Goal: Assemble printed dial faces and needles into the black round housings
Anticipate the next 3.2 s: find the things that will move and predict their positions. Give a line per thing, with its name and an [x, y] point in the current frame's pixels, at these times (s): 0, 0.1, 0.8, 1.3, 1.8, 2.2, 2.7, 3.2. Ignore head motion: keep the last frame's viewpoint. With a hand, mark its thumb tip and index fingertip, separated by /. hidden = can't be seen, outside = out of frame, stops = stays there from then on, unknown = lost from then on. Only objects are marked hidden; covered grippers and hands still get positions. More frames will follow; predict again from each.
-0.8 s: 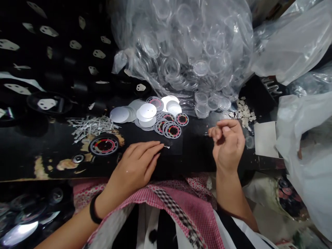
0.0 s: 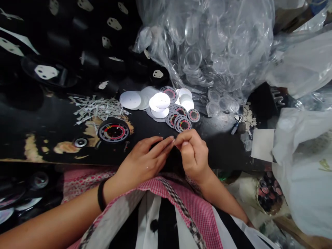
small white needle: hidden hidden [178, 141] [176, 144] [175, 144] [177, 144] [174, 151] [176, 155]
thin black pen-like tool: hidden hidden [202, 139] [226, 126] [226, 129] [233, 128] stops
left hand: [164, 156]/[174, 148] [164, 156]/[175, 147] [167, 154]/[176, 143] [167, 155]/[178, 152] [171, 146]/[174, 142] [170, 145]/[171, 147] [169, 151]/[169, 146] [173, 154]/[172, 160]
right hand: [182, 143]/[174, 149] [186, 142]/[178, 148] [225, 139]/[221, 141] [252, 119]/[246, 117] [254, 137]/[247, 130] [188, 145]/[183, 145] [180, 150]/[180, 154] [183, 157]/[183, 158]

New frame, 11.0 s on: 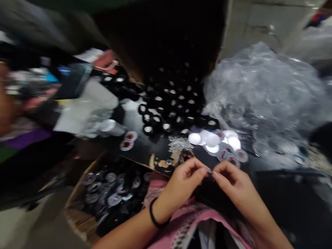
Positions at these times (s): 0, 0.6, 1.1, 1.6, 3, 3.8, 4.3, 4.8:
small white needle: [210, 173] [116, 142] hidden hidden hidden hidden hidden [121, 131]
left hand: [206, 168]/[205, 174] [115, 142]/[119, 143] [107, 141]/[109, 135] [112, 131]/[101, 121] [125, 143]/[124, 133] [124, 140]/[128, 133] unknown
right hand: [210, 171]/[211, 177] [180, 168]/[180, 173] [172, 165]/[174, 172] [169, 167]/[171, 174] [169, 170]/[171, 180] [174, 170]/[174, 178] unknown

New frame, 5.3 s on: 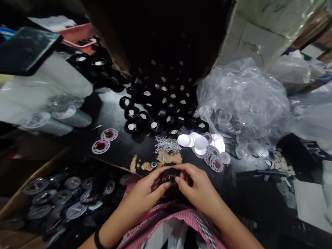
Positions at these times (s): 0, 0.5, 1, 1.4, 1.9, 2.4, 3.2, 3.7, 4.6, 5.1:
black round housing with dial: [170, 178] [155, 160] [167, 152] [180, 155] [185, 157] [183, 161] [182, 173] [189, 168] [196, 168] [194, 169]
thin black pen-like tool: [257, 173] [257, 173] [257, 173] [257, 173] [257, 173] [257, 173] [257, 173] [277, 167] hidden hidden
small white needle: hidden hidden [182, 159] [186, 160] [185, 161] [186, 165] [185, 177] [189, 166] hidden hidden
left hand: [168, 182]/[170, 171] [155, 159]/[155, 158] [167, 151]/[167, 145] [182, 154]/[177, 149] [191, 160]/[184, 155] [187, 167]/[184, 160] [184, 173]/[177, 168] [194, 163]/[192, 163] [204, 166]/[201, 164] [201, 167]/[199, 163]
right hand: [176, 178]/[169, 169] [176, 153]/[177, 153] [184, 158]/[184, 162] [189, 159]/[187, 165] [190, 161]/[189, 165] [190, 166]/[190, 171] [191, 180]/[198, 190] [291, 168]/[287, 161] [207, 163]/[204, 170] [206, 166]/[203, 175]

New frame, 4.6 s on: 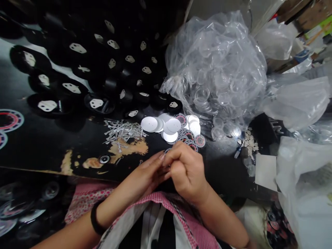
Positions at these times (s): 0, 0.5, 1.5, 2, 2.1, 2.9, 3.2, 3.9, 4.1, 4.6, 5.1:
black round housing with dial: [164, 160] [164, 159] [180, 151] [170, 151] [170, 149] [167, 154] [162, 145] [167, 154] [168, 157] hidden hidden
small white needle: hidden hidden [180, 152] [175, 152] [174, 152] [166, 153] [161, 144] hidden hidden hidden hidden
clear round plastic cover: hidden hidden hidden hidden hidden hidden [220, 107] [168, 150] [169, 156] hidden hidden
black round housing: [133, 115] [133, 115] [133, 115] [133, 115] [133, 115] [133, 115] [133, 115] [133, 115] [133, 115] [133, 115] [148, 136]
left hand: [173, 159]/[172, 154] [171, 157]/[170, 152] [177, 149]/[178, 144] [172, 150]/[170, 145] [168, 149]/[166, 143] [172, 153]/[167, 147] [158, 141]/[165, 142] [169, 147]/[170, 137] [177, 157]/[174, 143] [89, 173]/[79, 153] unknown
right hand: [174, 157]/[168, 168] [173, 162]/[167, 173] [218, 157]/[213, 154] [177, 149]/[174, 152] [175, 149]/[172, 153] [201, 102]/[201, 93] [211, 105]/[213, 103] [172, 147]/[165, 138] [177, 135]/[173, 148] [145, 149]/[143, 156] [159, 156]/[154, 139]

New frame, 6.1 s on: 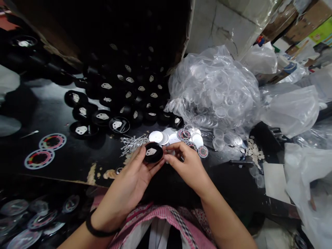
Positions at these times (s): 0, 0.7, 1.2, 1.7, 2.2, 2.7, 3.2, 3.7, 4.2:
black round housing: [153, 154] [164, 157] [163, 168] [109, 176] [129, 156] [150, 152] [153, 156] [152, 162] [149, 163]
printed ring dial face: hidden [166, 159] [162, 169] [106, 176] [126, 157] [148, 154] [152, 158] [152, 161] [151, 163]
small white needle: hidden hidden hidden hidden [144, 158] [151, 156] [153, 159] [149, 173] [152, 164]
left hand: [146, 145]/[156, 142] [160, 157]/[163, 149] [162, 168]/[165, 159] [113, 175]/[111, 168] [127, 156]/[130, 152] [151, 154]/[151, 146] [155, 159]/[152, 150] [152, 173]/[149, 156] [147, 160]/[151, 156]
right hand: [168, 155]/[166, 149] [168, 154]/[169, 152] [165, 165]/[167, 160] [136, 159]/[139, 159] [144, 158]/[150, 156] [154, 157]/[154, 160] [157, 158]/[159, 164] [156, 170]/[160, 181] [263, 157]/[253, 156]

